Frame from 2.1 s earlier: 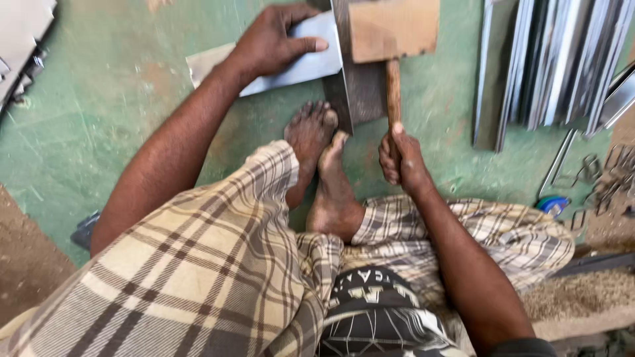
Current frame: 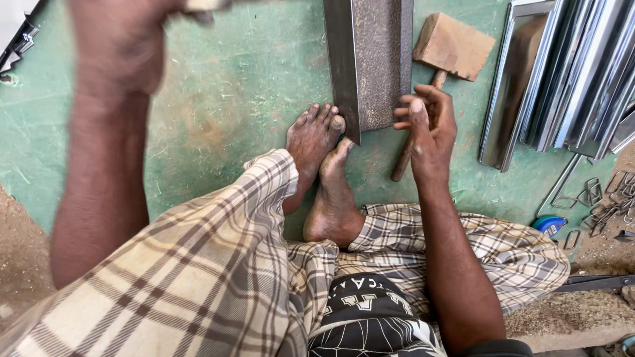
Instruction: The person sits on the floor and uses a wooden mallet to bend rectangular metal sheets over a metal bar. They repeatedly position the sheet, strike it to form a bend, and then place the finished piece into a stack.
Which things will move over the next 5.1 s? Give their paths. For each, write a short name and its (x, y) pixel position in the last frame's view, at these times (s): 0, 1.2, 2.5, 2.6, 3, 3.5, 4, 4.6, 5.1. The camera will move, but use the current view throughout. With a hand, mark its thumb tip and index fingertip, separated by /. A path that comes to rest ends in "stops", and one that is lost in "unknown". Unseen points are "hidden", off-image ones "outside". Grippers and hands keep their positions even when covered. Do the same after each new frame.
wooden mallet: (444, 65) (444, 65) outside (599, 120) (608, 88) (453, 42) (408, 57) (480, 64) (429, 69)
shiny rectangular metal sheet: (206, 4) (281, 70) (284, 68) (284, 66) (286, 68) (282, 68) (286, 69) (288, 69) (283, 73)
left hand: outside (340, 59)/(334, 35) (339, 55)/(335, 34) (338, 55)/(336, 32) (340, 53)/(336, 31) (340, 52)/(338, 32) (340, 55)/(339, 35) (339, 55)/(330, 32) (319, 67)/(307, 35)
right hand: (417, 101)/(419, 87) (360, 61)/(362, 57) (487, 188)/(456, 171) (463, 178)/(434, 167) (477, 166)/(444, 162) (432, 130)/(409, 155) (409, 135)/(394, 159) (446, 138)/(420, 157) (419, 142)/(394, 164)

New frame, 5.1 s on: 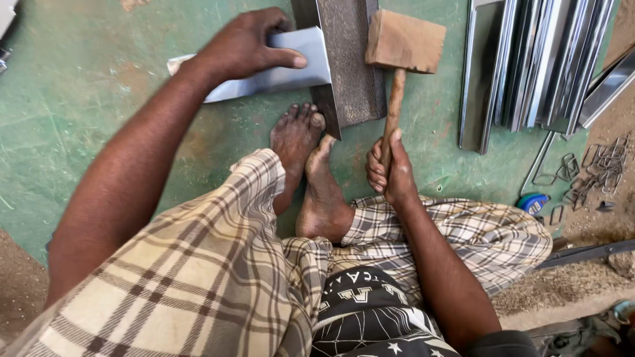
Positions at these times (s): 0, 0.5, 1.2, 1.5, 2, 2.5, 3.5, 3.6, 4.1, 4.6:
wooden mallet: (402, 61) (524, 61) (403, 2) (383, 48) (374, 57) (595, 155) (441, 62) (427, 56) outside outside
shiny rectangular metal sheet: (263, 77) (263, 74) (297, 0) (298, 7) (296, 10) (296, 4) outside outside (300, 6) (305, 20)
left hand: (297, 68)/(283, 39) (216, 104)/(215, 92) (294, 16)/(294, 6) (305, 30)/(291, 8) (302, 30)/(291, 7) (303, 28)/(294, 7) (305, 17)/outside (308, 13)/outside (323, 63)/(316, 33) outside
right hand: (401, 132)/(380, 156) (436, 138)/(414, 140) (395, 106)/(381, 116) (400, 138)/(383, 153) (385, 144)/(369, 158) (451, 178)/(428, 163) (408, 148)/(389, 159) (398, 139)/(391, 147) (395, 87)/(396, 112) (415, 77)/(391, 105)

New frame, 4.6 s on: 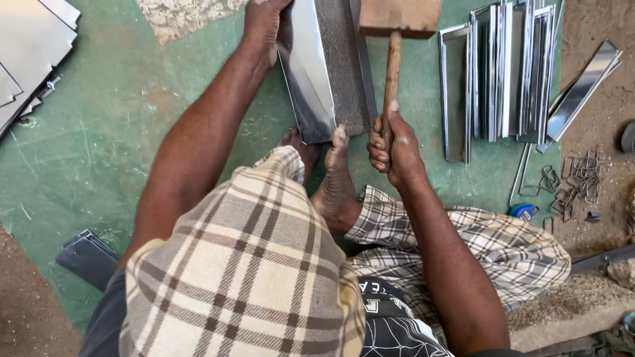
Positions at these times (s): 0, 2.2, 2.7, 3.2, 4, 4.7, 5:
wooden mallet: (397, 28) (415, 56) (387, 14) (349, 2) (358, 44) (374, 92) (380, 83)
right hand: (399, 105)/(381, 128) (395, 152)/(383, 172) (386, 106)/(377, 129) (382, 75)/(370, 104) (402, 109)/(380, 135) (382, 153)/(372, 177) (387, 144)/(372, 167)

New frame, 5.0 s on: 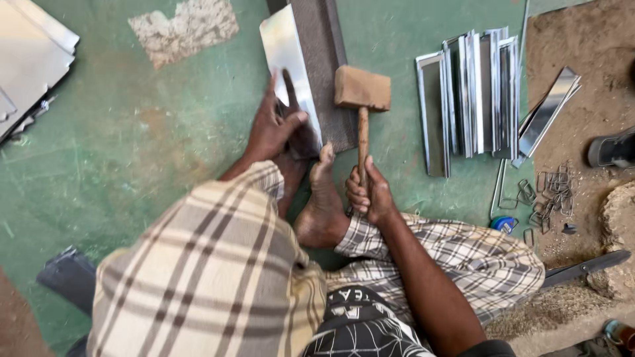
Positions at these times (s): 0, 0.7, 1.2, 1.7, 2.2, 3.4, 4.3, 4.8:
wooden mallet: (363, 101) (589, 137) (365, 111) (410, 53) (451, 14) (365, 113) (479, 118) (351, 97)
shiny rectangular metal sheet: (291, 79) (288, 53) (289, 57) (292, 71) (289, 63) (285, 68) (290, 62) (289, 55)
left hand: (305, 113)/(270, 66) (309, 114)/(280, 47) (308, 121)/(278, 57) (308, 127)/(279, 64) (308, 128)/(280, 65) (295, 105)/(295, 97) (299, 104)/(299, 99) (302, 94)/(302, 87)
right hand: (372, 157)/(358, 180) (443, 181)/(416, 173) (387, 167)/(369, 188) (387, 119)/(367, 144) (388, 69)/(364, 92) (374, 177)/(364, 197) (408, 191)/(390, 193) (370, 158)/(375, 176)

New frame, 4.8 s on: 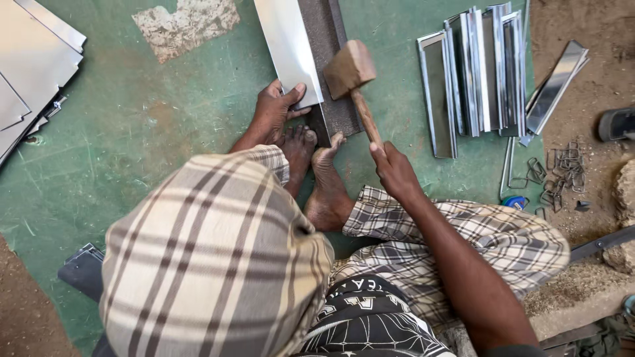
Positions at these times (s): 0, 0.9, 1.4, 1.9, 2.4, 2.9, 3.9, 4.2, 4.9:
wooden mallet: (353, 83) (349, 68) (507, 6) (350, 26) (479, 76) (384, 35) (376, 49) (354, 87) (515, 98)
shiny rectangular metal sheet: (290, 45) (295, 71) (296, 73) (294, 70) (295, 73) (294, 72) (295, 71) (293, 67) (296, 61)
left hand: (304, 82)/(303, 77) outside outside outside outside outside outside/(276, 1) (304, 89)/(280, 43) (313, 110)/(287, 47)
right hand: (375, 143)/(380, 161) (366, 132)/(367, 151) (426, 73)/(400, 80) (378, 104)/(369, 122) (400, 156)/(386, 168) (379, 120)/(369, 140) (379, 123)/(374, 145) (368, 151)/(365, 170) (434, 171)/(407, 177)

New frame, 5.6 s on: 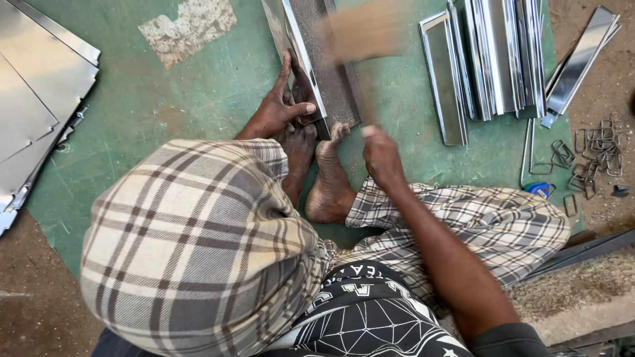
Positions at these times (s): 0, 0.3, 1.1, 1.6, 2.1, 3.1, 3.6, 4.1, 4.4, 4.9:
wooden mallet: (362, 48) (416, 50) outside (422, 14) (367, 87) (396, 83) stops
shiny rectangular metal sheet: (296, 52) (298, 59) (291, 47) (290, 50) (289, 42) (280, 18) (327, 45) (408, 93) (399, 116) (406, 79)
left hand: (314, 107)/(282, 50) (313, 109)/(282, 55) (311, 109)/(279, 54) (309, 105)/(276, 50) (306, 98)/(270, 42) (313, 42)/(295, 40) unknown
right hand: (388, 119)/(377, 139) (396, 97)/(380, 109) (364, 29)/(354, 54) (388, 107)/(373, 125) (381, 157)/(375, 174) (382, 123)/(400, 107) (321, 169)/(333, 169) (311, 203)/(326, 196) (404, 148)/(355, 117) (417, 123)/(390, 73)

